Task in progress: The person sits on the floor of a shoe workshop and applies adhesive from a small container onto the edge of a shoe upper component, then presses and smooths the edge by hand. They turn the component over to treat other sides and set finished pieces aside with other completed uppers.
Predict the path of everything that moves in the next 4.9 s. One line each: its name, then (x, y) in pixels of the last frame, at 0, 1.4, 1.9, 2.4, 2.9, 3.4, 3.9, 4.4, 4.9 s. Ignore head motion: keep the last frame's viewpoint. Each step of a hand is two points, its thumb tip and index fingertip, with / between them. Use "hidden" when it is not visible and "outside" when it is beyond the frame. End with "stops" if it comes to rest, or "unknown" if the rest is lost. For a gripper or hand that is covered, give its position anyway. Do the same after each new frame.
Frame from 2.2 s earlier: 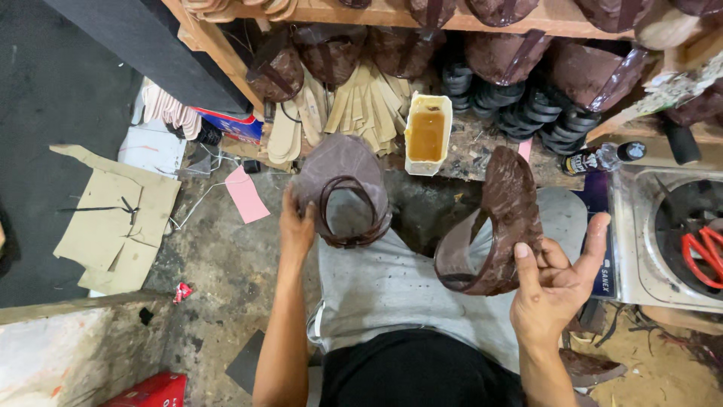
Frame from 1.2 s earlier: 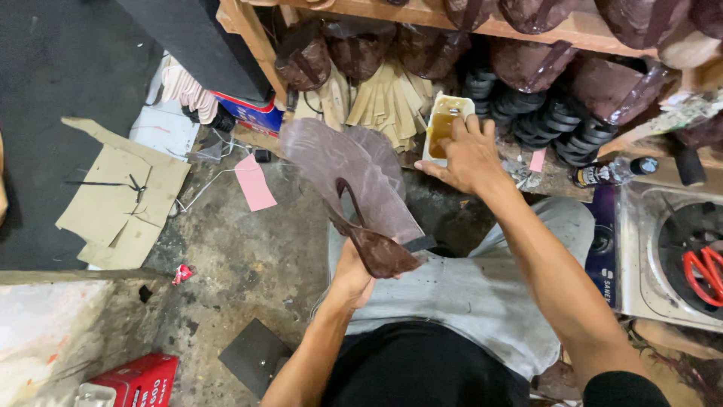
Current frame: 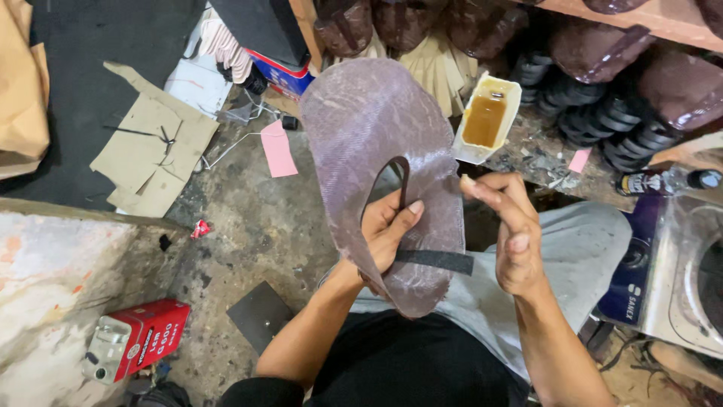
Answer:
brown shoe upper with black strap: (378, 153) (392, 219) (393, 253) (407, 261) (396, 282) (350, 261) (379, 269) (406, 278) (421, 251)
left hand: (420, 208)/(436, 192) (399, 195)/(397, 174) (422, 217)/(417, 186) (403, 212)/(410, 197) (402, 209)/(403, 196) (391, 202)/(390, 186) (402, 199)/(402, 183) (412, 199)/(415, 178) (406, 196)/(414, 185)
right hand: (522, 238)/(468, 184) (476, 253)/(450, 212) (447, 217)/(474, 160) (470, 222)/(447, 197) (467, 227)/(443, 199) (451, 142)/(479, 125) (510, 193)/(471, 184) (516, 226)/(456, 204) (494, 224)/(460, 181)

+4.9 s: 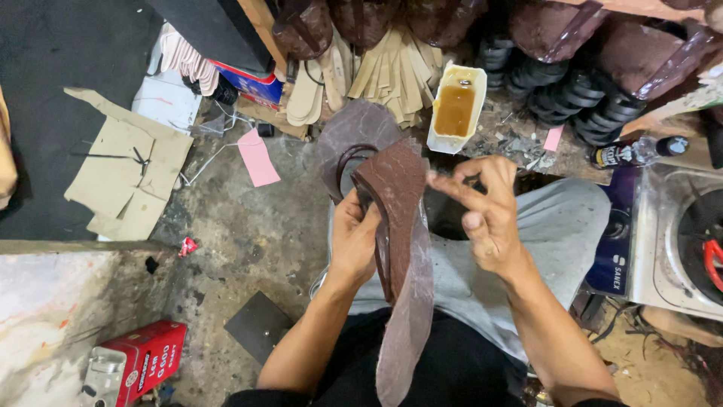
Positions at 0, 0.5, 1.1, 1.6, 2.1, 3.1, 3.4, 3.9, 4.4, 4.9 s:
brown shoe upper with black strap: (403, 249) (401, 257) (340, 281) (304, 258) (403, 251) (397, 278) (388, 268) (380, 271) (381, 268) (375, 253)
left hand: (382, 195)/(389, 183) (385, 198)/(394, 187) (360, 193)/(348, 203) (355, 207)/(341, 182) (404, 225)/(393, 189) (414, 223)/(428, 211) (404, 215)/(414, 216) (400, 217)/(411, 215) (393, 210)/(403, 203) (370, 202)/(373, 194)
right hand: (465, 218)/(431, 176) (457, 209)/(435, 171) (444, 141)/(453, 116) (441, 127)/(468, 131) (501, 221)/(437, 193) (427, 227)/(460, 161) (439, 216)/(436, 185) (448, 214)/(428, 190) (443, 221)/(419, 198) (422, 228)/(425, 167)

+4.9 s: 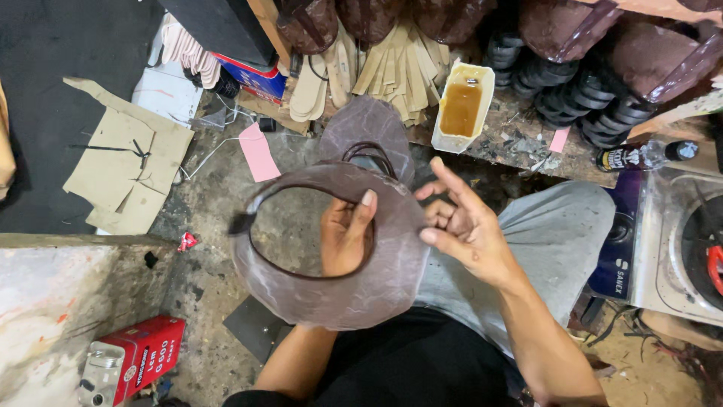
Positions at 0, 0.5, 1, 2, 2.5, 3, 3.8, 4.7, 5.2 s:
brown shoe upper with black strap: (378, 254) (382, 250) (380, 250) (388, 249) (376, 255) (381, 256) (375, 265) (382, 242) (376, 230)
left hand: (374, 202)/(377, 194) (382, 221)/(383, 222) (381, 214)/(389, 208) (386, 212)/(396, 205) (387, 223)/(399, 213) (388, 223)/(402, 215) (378, 232)/(385, 214) (381, 222)/(393, 211) (370, 213)/(376, 199)
right hand: (427, 230)/(432, 168) (429, 132)/(458, 113) (492, 173)/(449, 178) (500, 213)/(436, 206) (449, 203)/(432, 184) (452, 203)/(415, 189) (424, 132)/(460, 114) (535, 195)/(441, 198) (516, 227)/(441, 201)

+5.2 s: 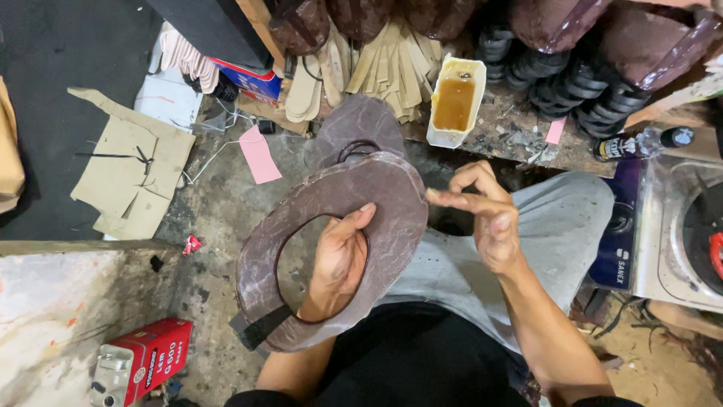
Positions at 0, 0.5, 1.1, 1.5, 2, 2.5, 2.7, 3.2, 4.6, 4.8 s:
brown shoe upper with black strap: (371, 226) (357, 226) (339, 205) (362, 198) (351, 200) (348, 200) (352, 197) (367, 196) (339, 180) (332, 177)
left hand: (364, 209)/(370, 196) (343, 198)/(348, 184) (375, 214)/(382, 209) (409, 213)/(420, 215) (401, 209)/(412, 210) (397, 209)/(407, 208) (396, 207)/(404, 206) (412, 230)/(418, 218) (384, 189)/(369, 215) (374, 185)/(357, 212)
right hand: (504, 218)/(432, 195) (458, 156)/(454, 135) (449, 143)/(464, 154) (509, 219)/(432, 194) (502, 232)/(431, 211) (482, 243)/(424, 214) (475, 237)/(435, 211) (456, 138)/(466, 101) (467, 261)/(420, 217) (474, 270)/(423, 227)

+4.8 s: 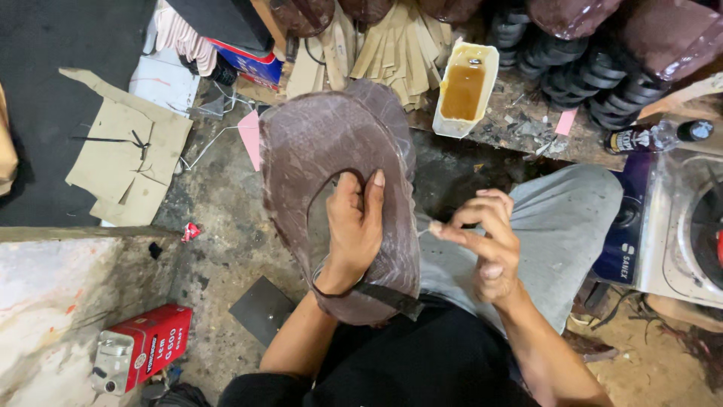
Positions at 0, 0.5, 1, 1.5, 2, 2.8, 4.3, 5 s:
brown shoe upper with black strap: (337, 167) (351, 170) (322, 174) (581, 218) (657, 389) (541, 382) hidden hidden
brown shoe upper with black strap: (380, 97) (380, 97) (380, 97) (380, 97) (380, 97) (380, 97) (380, 97) (364, 140)
left hand: (380, 177)/(362, 205) (394, 184)/(374, 207) (374, 180)/(345, 155) (483, 224)/(498, 193) (467, 205)/(477, 184) (467, 204)/(477, 186) (333, 189)/(315, 166) (344, 194)/(327, 170)
right hand: (485, 268)/(431, 221) (501, 266)/(445, 217) (429, 281)/(489, 182) (618, 310)/(698, 293) outside (544, 405)/outside (372, 180)/(373, 132) (382, 139)/(407, 82)

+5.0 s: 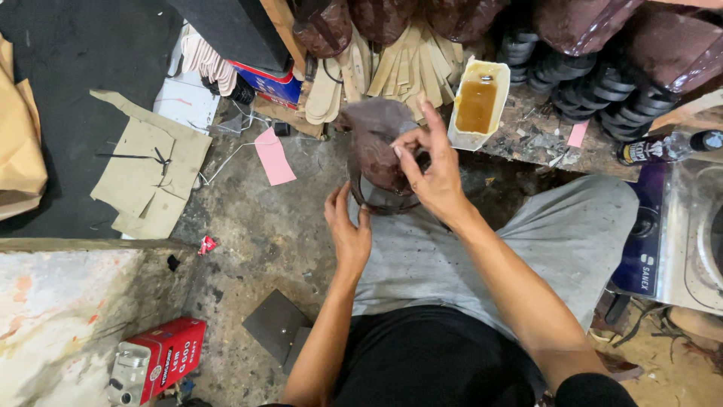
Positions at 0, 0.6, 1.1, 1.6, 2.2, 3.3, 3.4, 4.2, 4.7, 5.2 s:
brown shoe upper with black strap: (382, 153) (354, 177) (374, 181) (393, 158) (377, 157) (370, 173) (352, 173) (345, 217) (349, 233) (391, 268)
left hand: (361, 205)/(346, 182) (388, 220)/(381, 195) (394, 217)/(396, 208) (424, 215)/(434, 187) (411, 202)/(418, 177) (400, 197)/(397, 207) (397, 194)/(395, 206) (396, 224)/(390, 205) (408, 216)/(386, 185) (424, 208)/(408, 172)
right hand: (401, 151)/(425, 97) (472, 128)/(495, 77) (448, 119)/(479, 116) (535, 204)/(456, 169) (510, 232)/(461, 195) (484, 242)/(450, 186) (479, 245)/(445, 197) (442, 137)/(483, 125) (460, 127)/(488, 125) (500, 206)/(445, 198)

